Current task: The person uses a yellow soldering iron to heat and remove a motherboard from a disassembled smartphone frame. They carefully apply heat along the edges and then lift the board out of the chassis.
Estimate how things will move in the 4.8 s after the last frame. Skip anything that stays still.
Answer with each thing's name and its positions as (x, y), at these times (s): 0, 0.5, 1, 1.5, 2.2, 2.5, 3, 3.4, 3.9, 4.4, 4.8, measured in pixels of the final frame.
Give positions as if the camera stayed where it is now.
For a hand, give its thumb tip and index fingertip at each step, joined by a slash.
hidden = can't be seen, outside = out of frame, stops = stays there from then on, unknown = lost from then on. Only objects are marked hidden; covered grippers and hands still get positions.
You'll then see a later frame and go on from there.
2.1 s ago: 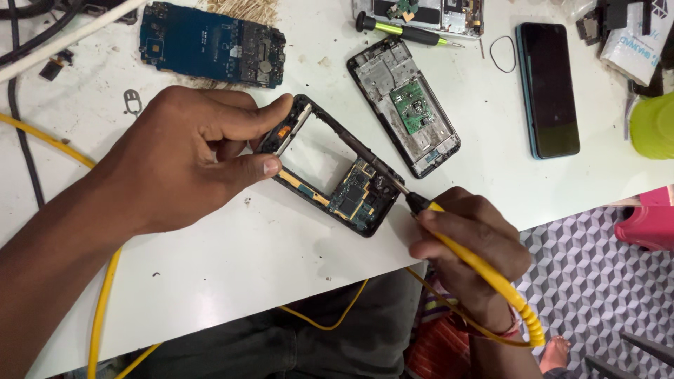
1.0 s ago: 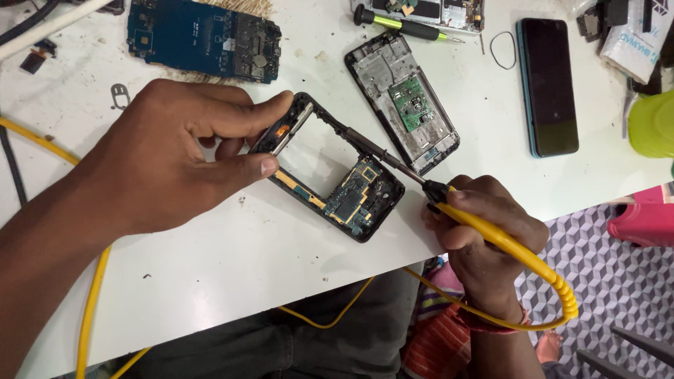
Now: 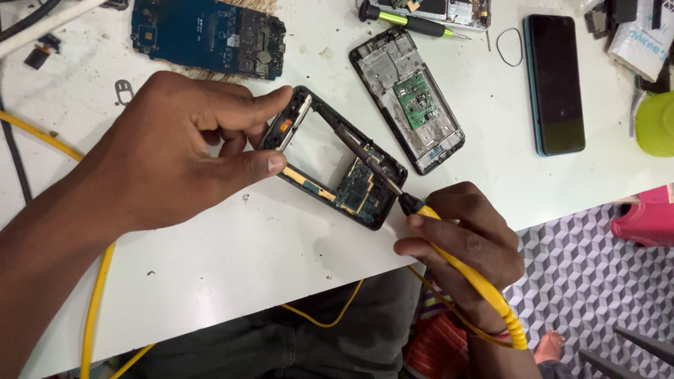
black phone frame with motherboard: (333, 158) (337, 153) (328, 157) (313, 143) (251, 115) (246, 116) (248, 110) (251, 97) (267, 95) stops
yellow soldering iron: (425, 215) (426, 224) (458, 222) (453, 217) (389, 230) (383, 231) (430, 215) (435, 215) (453, 208) (442, 210) (444, 211)
left hand: (278, 165)/(289, 101) (282, 153)/(291, 86) (273, 137)/(279, 89) (262, 113)/(269, 70) (187, 50)/(193, 33) (182, 35)/(189, 21) (186, 38)/(190, 28) (192, 36)/(190, 45) (212, 70)/(204, 64) (208, 72)/(204, 61) (209, 72)/(204, 59)
right hand: (390, 252)/(409, 214) (395, 283)/(412, 233) (495, 265)/(467, 214) (466, 232)/(464, 203) (372, 242)/(372, 241) (369, 261)/(363, 249) (443, 251)/(434, 216) (446, 250)/(440, 212) (478, 234)/(461, 194) (443, 239)/(448, 199) (447, 237)/(450, 198)

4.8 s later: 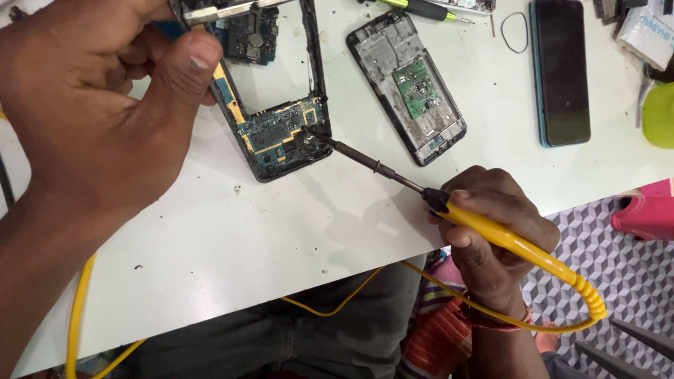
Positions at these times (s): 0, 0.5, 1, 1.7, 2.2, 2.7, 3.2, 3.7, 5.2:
black phone frame with motherboard: (270, 81) (274, 84) (272, 86) (275, 87) (274, 83) (272, 77) (270, 74) (270, 67) (284, 63)
yellow soldering iron: (451, 207) (495, 197) (497, 196) (494, 196) (484, 205) (475, 208) (441, 224) (405, 237) (497, 173)
left hand: (205, 58)/(200, 44) (204, 62)/(206, 43) (214, 55)/(210, 38) (209, 66)/(211, 11) (211, 63)/(207, 32) (214, 54)/(208, 36) (187, 44)/(203, 25) (192, 38)/(206, 14) (200, 40)/outside
right hand: (453, 235)/(457, 194) (537, 207)/(492, 185) (546, 203)/(493, 186) (536, 202)/(491, 186) (502, 199)/(506, 203) (484, 194)/(497, 198) (462, 222)/(455, 214) (406, 235)/(412, 229) (545, 166)/(499, 160)

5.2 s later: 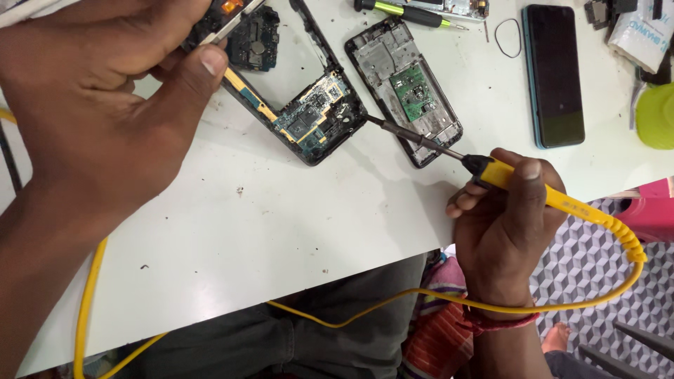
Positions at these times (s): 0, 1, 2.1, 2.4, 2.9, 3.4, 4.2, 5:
black phone frame with motherboard: (282, 69) (280, 67) (259, 73) (259, 77) (253, 81) (263, 83) (267, 89) (275, 90)
yellow soldering iron: (493, 174) (509, 177) (475, 188) (463, 192) (485, 192) (463, 205) (448, 217) (477, 220)
left hand: (203, 48)/(205, 3) (193, 45)/outside (187, 40)/(196, 27) (191, 44)/(196, 31) (202, 44)/(206, 36) (198, 47)/(203, 40) (205, 51)/(210, 41) (203, 60)/(208, 55)
right hand: (539, 167)/(495, 162) (558, 168)/(510, 170) (508, 180)/(478, 189) (484, 181)/(466, 185) (510, 188)/(490, 190) (472, 193)/(481, 187) (478, 211)/(471, 213) (483, 207)/(497, 201)

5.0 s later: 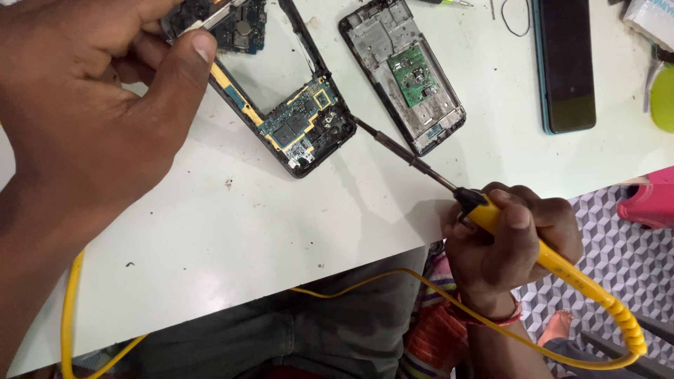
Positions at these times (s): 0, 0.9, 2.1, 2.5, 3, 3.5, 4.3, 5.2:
yellow soldering iron: (482, 212) (465, 209) (459, 213) (459, 212) (461, 206) (460, 208) (453, 209) (454, 206)
left hand: (186, 41)/(192, 35) (181, 48)/(192, 46) (182, 50)/(195, 53) (192, 45)/(198, 55) (189, 48)/(196, 62) (200, 34)/(199, 51) (206, 37)/(201, 52) (195, 34)/(195, 46)
right hand: (489, 197)/(504, 191) (498, 195)/(494, 210) (491, 210)/(475, 203) (488, 208)/(475, 200) (498, 197)/(482, 208) (495, 198)/(482, 205) (487, 200)/(473, 199) (488, 200)/(476, 202)

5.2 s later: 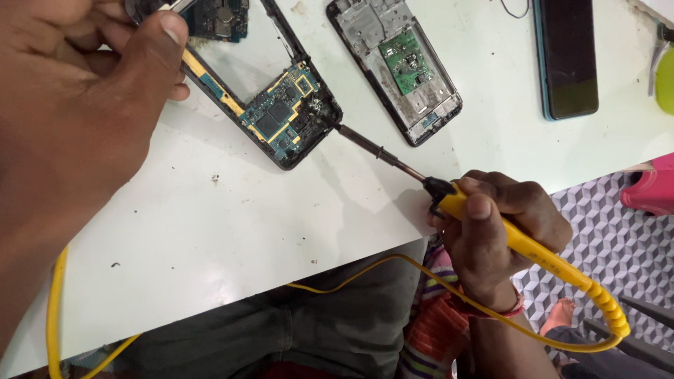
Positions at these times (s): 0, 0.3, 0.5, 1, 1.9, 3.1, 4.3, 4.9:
black phone frame with motherboard: (244, 63) (240, 58) (243, 57) (245, 61) (245, 56) (245, 51) stops
yellow soldering iron: (451, 199) (450, 195) (452, 192) (447, 196) (450, 190) (450, 197) (416, 213) (418, 206)
left hand: (170, 21)/(171, 35) (161, 24)/(158, 38) (168, 23)/(159, 40) (172, 28)/(178, 36) (169, 25)/(162, 41) (179, 19)/(165, 36) (179, 21)/(160, 45) (177, 37)/(152, 77)
right hand: (486, 192)/(474, 194) (485, 189)/(473, 189) (488, 184)/(476, 182) (479, 192)/(468, 189) (481, 187)/(474, 183) (485, 194)/(476, 193) (416, 213)/(430, 206) (423, 201)/(438, 199)

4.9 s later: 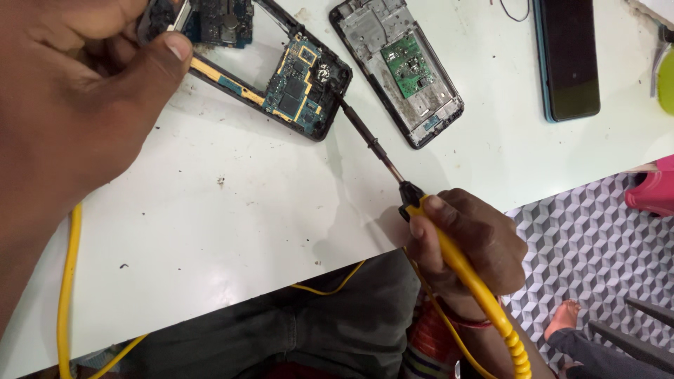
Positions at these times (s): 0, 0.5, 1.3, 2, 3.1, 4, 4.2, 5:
black phone frame with motherboard: (250, 53) (249, 58) (250, 64) (251, 55) (245, 41) (284, 47) (293, 50) (287, 101)
yellow soldering iron: (418, 206) (463, 169) (467, 171) (446, 182) (417, 207) (421, 205) (422, 201) (412, 219)
left hand: (178, 42)/(154, 81) (191, 43)/(192, 35) (184, 48)/outside (187, 46)/outside (169, 52)/(146, 63) (211, 64)/outside (214, 72)/outside (216, 68)/(206, 103)
right hand: (423, 201)/(438, 199) (492, 156)/(472, 172) (468, 168)/(472, 153) (465, 172)/(469, 182) (403, 214)/(430, 207) (398, 209)/(435, 202) (397, 209)/(434, 197) (397, 227)/(423, 223)

